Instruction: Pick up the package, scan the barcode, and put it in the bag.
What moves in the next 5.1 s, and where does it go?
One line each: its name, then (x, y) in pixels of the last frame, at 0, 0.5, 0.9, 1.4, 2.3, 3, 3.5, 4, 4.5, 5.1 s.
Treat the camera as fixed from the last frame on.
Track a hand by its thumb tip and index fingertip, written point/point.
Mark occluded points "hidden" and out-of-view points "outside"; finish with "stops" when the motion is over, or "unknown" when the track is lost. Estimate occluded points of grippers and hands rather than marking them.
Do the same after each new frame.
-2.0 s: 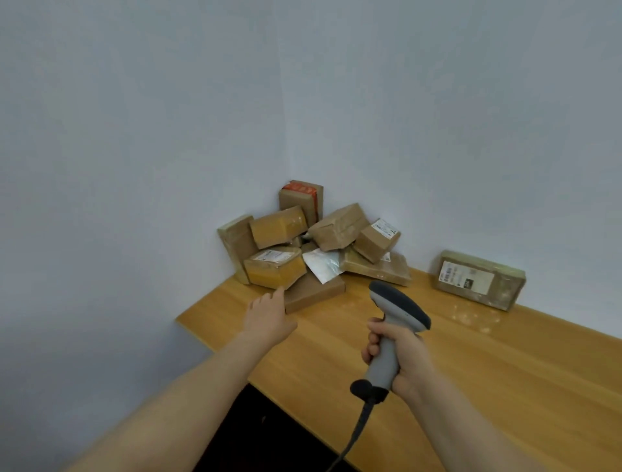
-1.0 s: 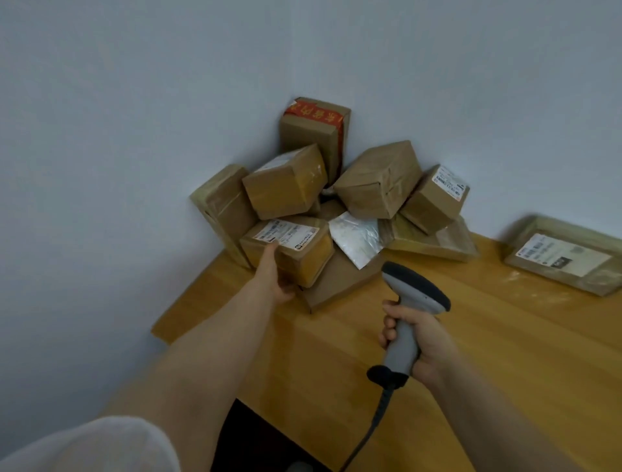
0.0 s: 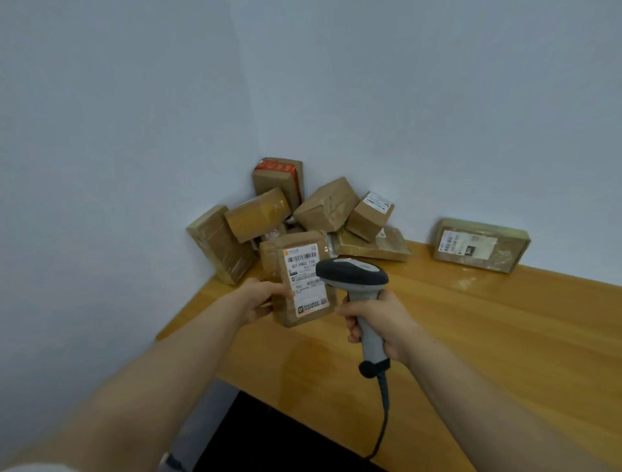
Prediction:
gray barcode scanner: (363, 302) (387, 302) (388, 301) (389, 294) outside hidden outside outside outside outside
yellow-taped box with white label: (298, 277) (309, 274) (311, 274) (322, 273) outside outside outside outside outside outside
left hand: (296, 297)/(286, 286) (305, 295)/(290, 279) (308, 295)/(294, 277) (315, 288)/(305, 274) outside outside outside outside outside outside
right hand: (334, 314)/(341, 312) (357, 315)/(367, 313) (357, 313)/(368, 311) (360, 299)/(367, 298) outside outside outside outside outside outside

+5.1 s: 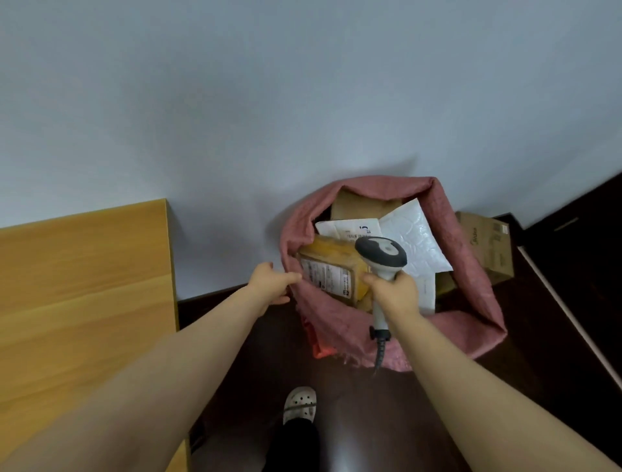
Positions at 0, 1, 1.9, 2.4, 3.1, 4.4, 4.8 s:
gray barcode scanner: (382, 274) outside hidden hidden outside outside outside
pink woven sack: (389, 272) (235, 377) stops
left hand: (301, 276)/(272, 265) outside unknown
right hand: (362, 272)/(371, 275) outside unknown

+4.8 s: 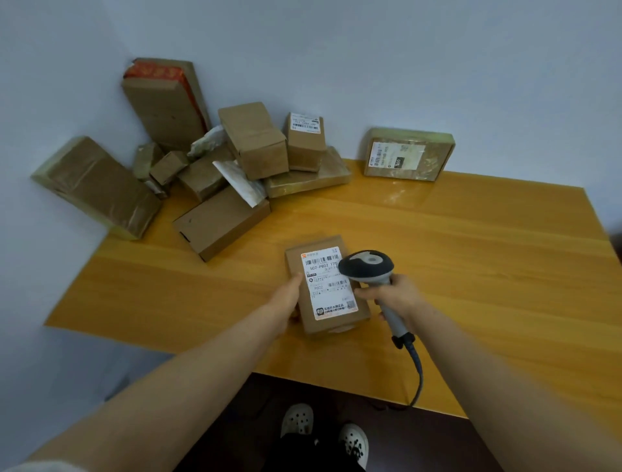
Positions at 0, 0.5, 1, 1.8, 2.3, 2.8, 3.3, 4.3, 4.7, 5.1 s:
gray barcode scanner: (377, 284) (381, 255) (367, 217) (371, 213) (461, 248) outside outside outside outside outside
brown taped box with white label: (327, 284) (316, 233) (265, 174) (264, 177) (349, 196) outside outside outside outside outside
left hand: (302, 273)/(316, 289) (306, 253)/(279, 232) (264, 206)/(243, 183) (261, 208)/(243, 184) (343, 223)/(336, 204) outside outside outside outside outside
right hand: (354, 293)/(363, 285) (354, 258)/(361, 253) (325, 230)/(342, 229) (330, 230)/(346, 224) (424, 231)/(428, 238) outside outside outside outside outside

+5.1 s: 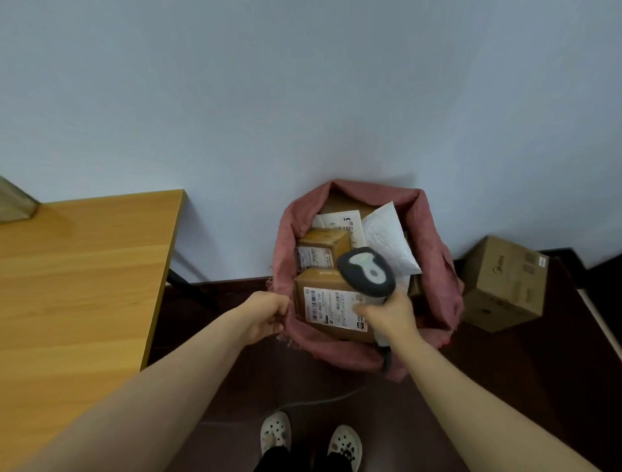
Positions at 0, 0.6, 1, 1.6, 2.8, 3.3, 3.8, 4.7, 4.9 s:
gray barcode scanner: (371, 285) (364, 298) (370, 326) (384, 379) (409, 404) (339, 459) outside outside outside
brown taped box with white label: (335, 306) (327, 305) (331, 323) (345, 333) (345, 333) (345, 333) (345, 333) hidden hidden
pink woven sack: (364, 277) (360, 279) (363, 280) (359, 262) stops
left hand: (282, 317)/(288, 307) (278, 317)/(284, 310) (284, 335)/(283, 326) (288, 307)/(287, 260) (340, 327)/(329, 302) (264, 362)/(268, 311) outside outside outside
right hand: (351, 307)/(366, 289) (344, 314)/(355, 304) (348, 332)/(358, 326) (359, 367)/(373, 371) (378, 387)/(397, 381) (302, 438)/(313, 431) outside outside outside

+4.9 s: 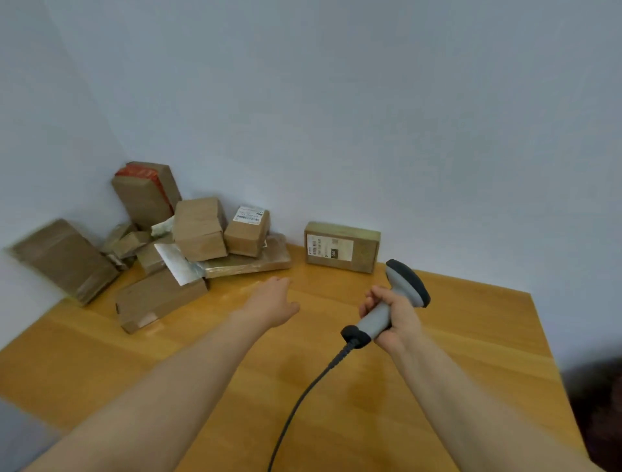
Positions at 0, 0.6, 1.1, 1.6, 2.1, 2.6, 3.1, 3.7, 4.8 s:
gray barcode scanner: (391, 304) (368, 285) (381, 301) (303, 385) (226, 394) (141, 389) (151, 385) (223, 393) outside
flat box wrapped in clear tape: (341, 247) (344, 248) (323, 280) (242, 374) (192, 321) (163, 316) (170, 317) (214, 324) outside
left hand: (298, 301)/(291, 273) (323, 250)/(323, 224) (306, 264)/(310, 247) (219, 338)/(251, 292) (133, 350)/(151, 329) (122, 339)/(123, 310) (133, 335)/(127, 311) (181, 340)/(180, 319) outside
right hand: (365, 291)/(369, 291) (346, 280)/(352, 276) (354, 304)/(365, 297) (260, 414)/(286, 382) (191, 377)/(213, 378) (107, 389)/(111, 403) (121, 387)/(122, 401) (186, 383)/(194, 387) outside

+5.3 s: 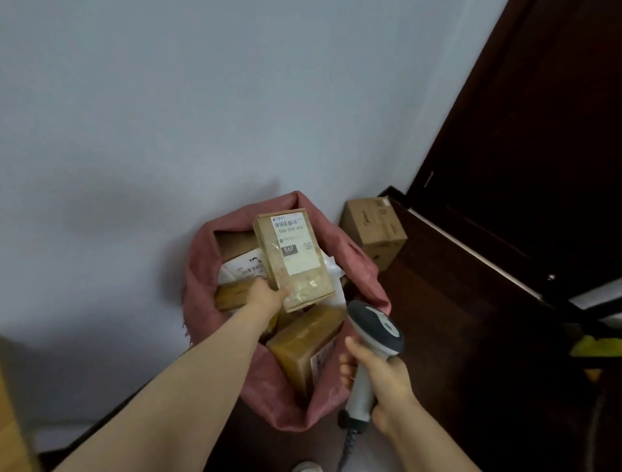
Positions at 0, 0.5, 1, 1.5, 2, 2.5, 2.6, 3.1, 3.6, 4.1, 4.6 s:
gray barcode scanner: (369, 354) outside hidden hidden hidden hidden hidden hidden hidden hidden hidden
flat box wrapped in clear tape: (294, 259) (284, 272) (284, 272) hidden hidden hidden hidden hidden hidden hidden hidden
left hand: (290, 287)/(277, 283) (234, 394)/(222, 361) unknown
right hand: (343, 346)/(345, 350) outside unknown

